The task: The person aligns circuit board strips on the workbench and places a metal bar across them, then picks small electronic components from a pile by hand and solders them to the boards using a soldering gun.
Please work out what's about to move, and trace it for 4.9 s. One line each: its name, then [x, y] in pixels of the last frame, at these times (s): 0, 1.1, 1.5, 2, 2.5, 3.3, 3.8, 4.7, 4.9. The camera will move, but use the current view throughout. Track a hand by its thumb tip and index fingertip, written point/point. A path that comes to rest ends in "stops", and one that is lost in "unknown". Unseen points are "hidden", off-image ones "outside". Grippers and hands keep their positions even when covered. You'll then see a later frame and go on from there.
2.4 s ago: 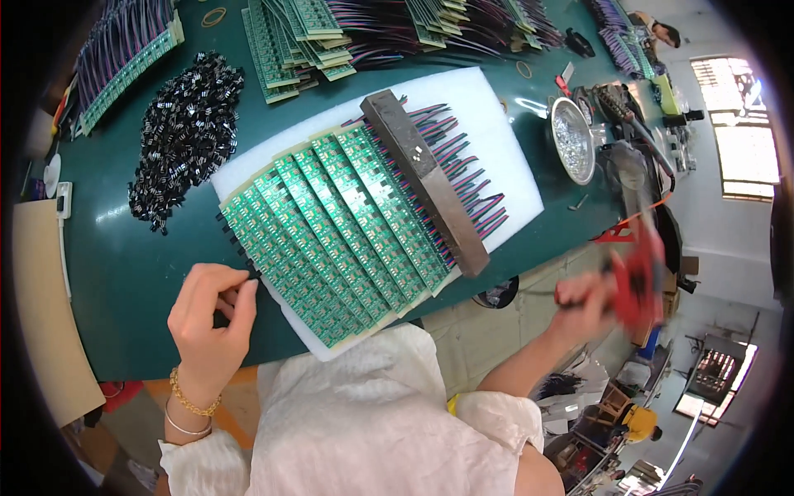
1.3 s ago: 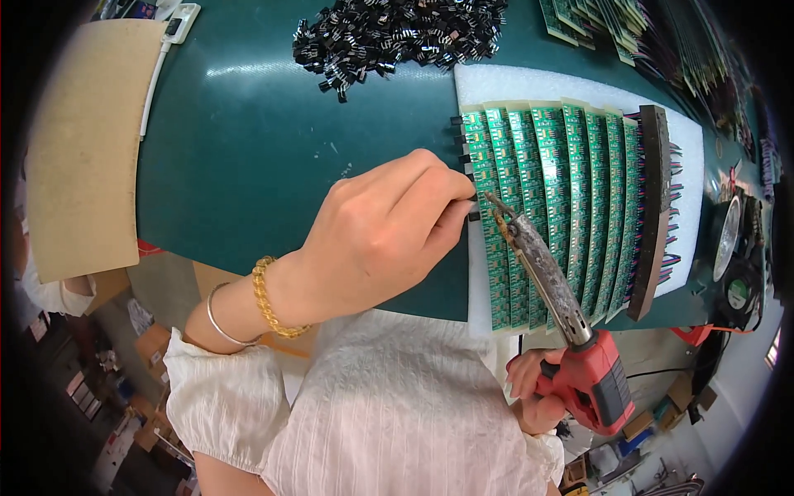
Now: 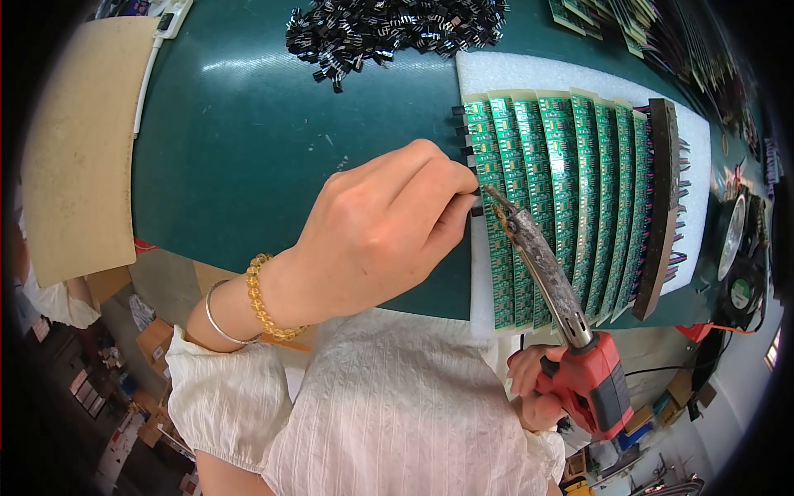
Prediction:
red soldering gun: [584, 351] [599, 356] [603, 350] [613, 338] [609, 340] [636, 315] [668, 351] [657, 370] [653, 379]
left hand: [450, 192]/[460, 184] [449, 191]/[459, 182] [450, 191]/[460, 182] [361, 116]/[346, 105] [339, 106]/[324, 106] [481, 277]/[498, 283] [449, 353]/[461, 357] [482, 260]/[493, 244] [481, 321]/[489, 308]
right hand: [530, 400]/[535, 375] [552, 422]/[557, 344] [553, 391]/[568, 338] [577, 414]/[579, 324] [574, 411]/[549, 343] [547, 362]/[584, 302] [588, 381]/[623, 330] [590, 389]/[620, 353] [581, 391]/[620, 357]

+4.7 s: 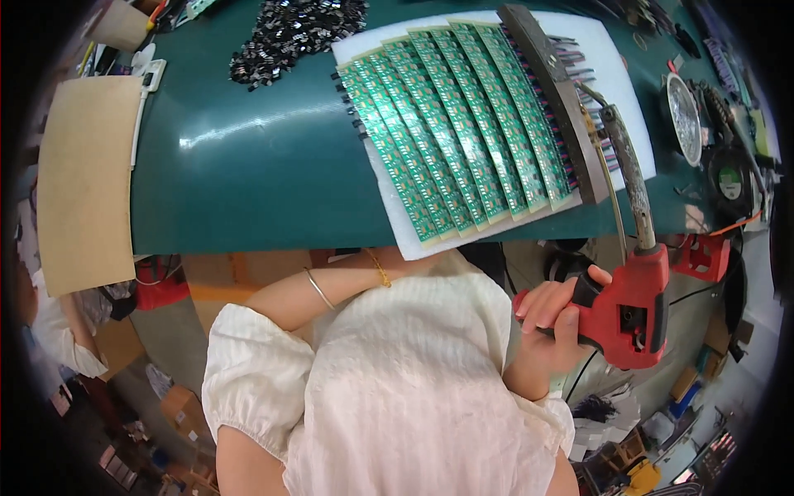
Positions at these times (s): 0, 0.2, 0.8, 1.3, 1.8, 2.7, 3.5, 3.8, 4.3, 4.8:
red soldering gun: [646, 257] [643, 263] [573, 174] [566, 179] [578, 217] [568, 167] [571, 297] [573, 288] [568, 294] [571, 307]
small black electronic component: hidden hidden [460, 254] [460, 282] [460, 275] [460, 263] [378, 157] stops
left hand: [445, 234]/[452, 217] [451, 283]/[457, 271] [436, 254]/[448, 232] [452, 286]/[464, 269] [452, 283]/[446, 278] [426, 283]/[440, 255] [370, 170]/[364, 154] stops
right hand: [574, 303]/[597, 258] [560, 304]/[594, 258] [476, 266]/[526, 201] [458, 287]/[502, 220] [462, 270]/[471, 256] [468, 279]/[517, 206] [530, 364]/[514, 307] [531, 354]/[513, 312] [518, 358]/[519, 351] [514, 354]/[511, 347]

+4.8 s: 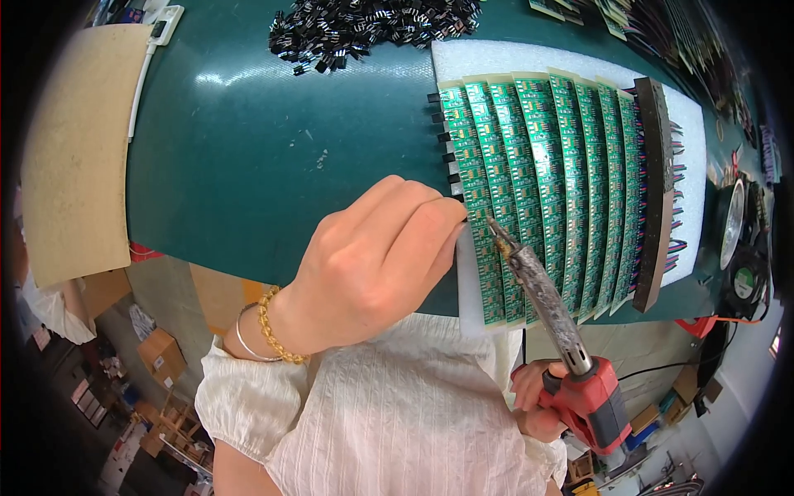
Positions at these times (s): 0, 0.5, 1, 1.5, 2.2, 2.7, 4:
red soldering gun: [583, 374] [574, 372] [587, 372] [593, 362] [601, 362] [618, 306] [607, 386]
small black electronic component: hidden hidden hidden hidden [332, 72] hidden [466, 229]
left hand: [438, 222]/[448, 210] [439, 221]/[449, 209] [438, 221]/[448, 210] [442, 220]/[453, 211] [317, 84]/[316, 79] [476, 398]/[512, 383] [438, 232]/[449, 225]
right hand: [522, 404]/[520, 396] [525, 416]/[530, 391] [541, 407]/[538, 409] [544, 432]/[554, 360] [560, 425]/[570, 360] [523, 371]/[568, 316] [543, 409]/[528, 402]

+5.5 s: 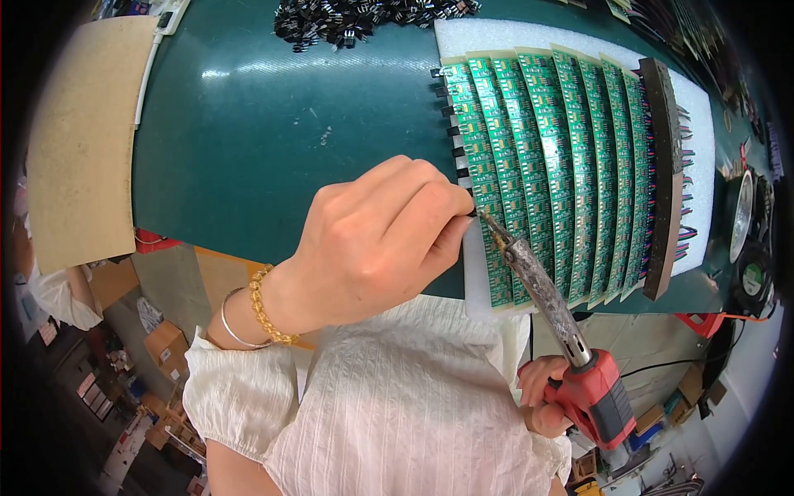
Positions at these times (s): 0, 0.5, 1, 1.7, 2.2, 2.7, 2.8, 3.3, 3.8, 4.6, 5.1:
red soldering gun: [583, 366] [595, 368] [599, 358] [614, 350] [616, 342] [617, 347] [619, 345] [629, 291] [611, 299] [580, 370] [582, 380]
small black electronic component: hidden hidden hidden hidden [387, 77] [389, 64] [387, 63] hidden hidden [476, 228] [477, 230]
left hand: [440, 208]/[454, 200] [440, 208]/[452, 201] [443, 209]/[452, 203] [297, 56]/[295, 46] [317, 85]/[309, 77] [377, 68]/[373, 58] [374, 70]/[371, 64] [479, 376]/[517, 362] [466, 352]/[494, 336] [449, 228]/[461, 223] [450, 226]/[462, 221]
right hand: [520, 416]/[531, 398] [541, 390]/[536, 401] [561, 425]/[568, 351] [565, 429]/[575, 356] [578, 408]/[584, 342] [570, 413]/[579, 342] [569, 415]/[583, 341] [521, 355]/[577, 300] [504, 357]/[563, 305] [533, 422]/[535, 389] [519, 417]/[530, 406]

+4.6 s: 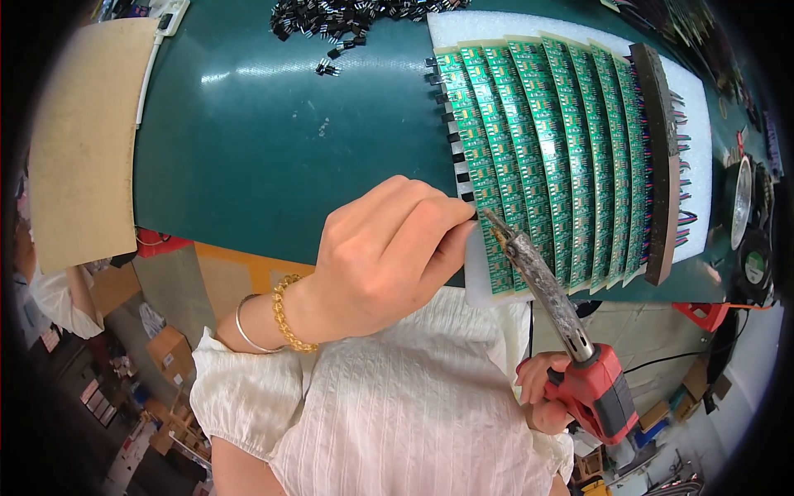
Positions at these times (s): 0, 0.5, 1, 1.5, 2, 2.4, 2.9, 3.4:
red soldering gun: [586, 361] [587, 372] [585, 369] [595, 364] [606, 347] [620, 337] stops
left hand: [449, 217]/[460, 209] [449, 214]/[461, 208] [449, 216]/[461, 210] [453, 215]/[462, 209] [460, 220]/[464, 209] [322, 82]/[323, 63] [342, 85]/[344, 80] [356, 49]/[354, 42]
right hand: [539, 415]/[540, 382] [525, 412]/[536, 400] [526, 414]/[538, 399] [541, 408]/[543, 373] [570, 423]/[572, 342] [581, 403]/[584, 338] [587, 405]/[593, 338] [584, 406]/[592, 336]

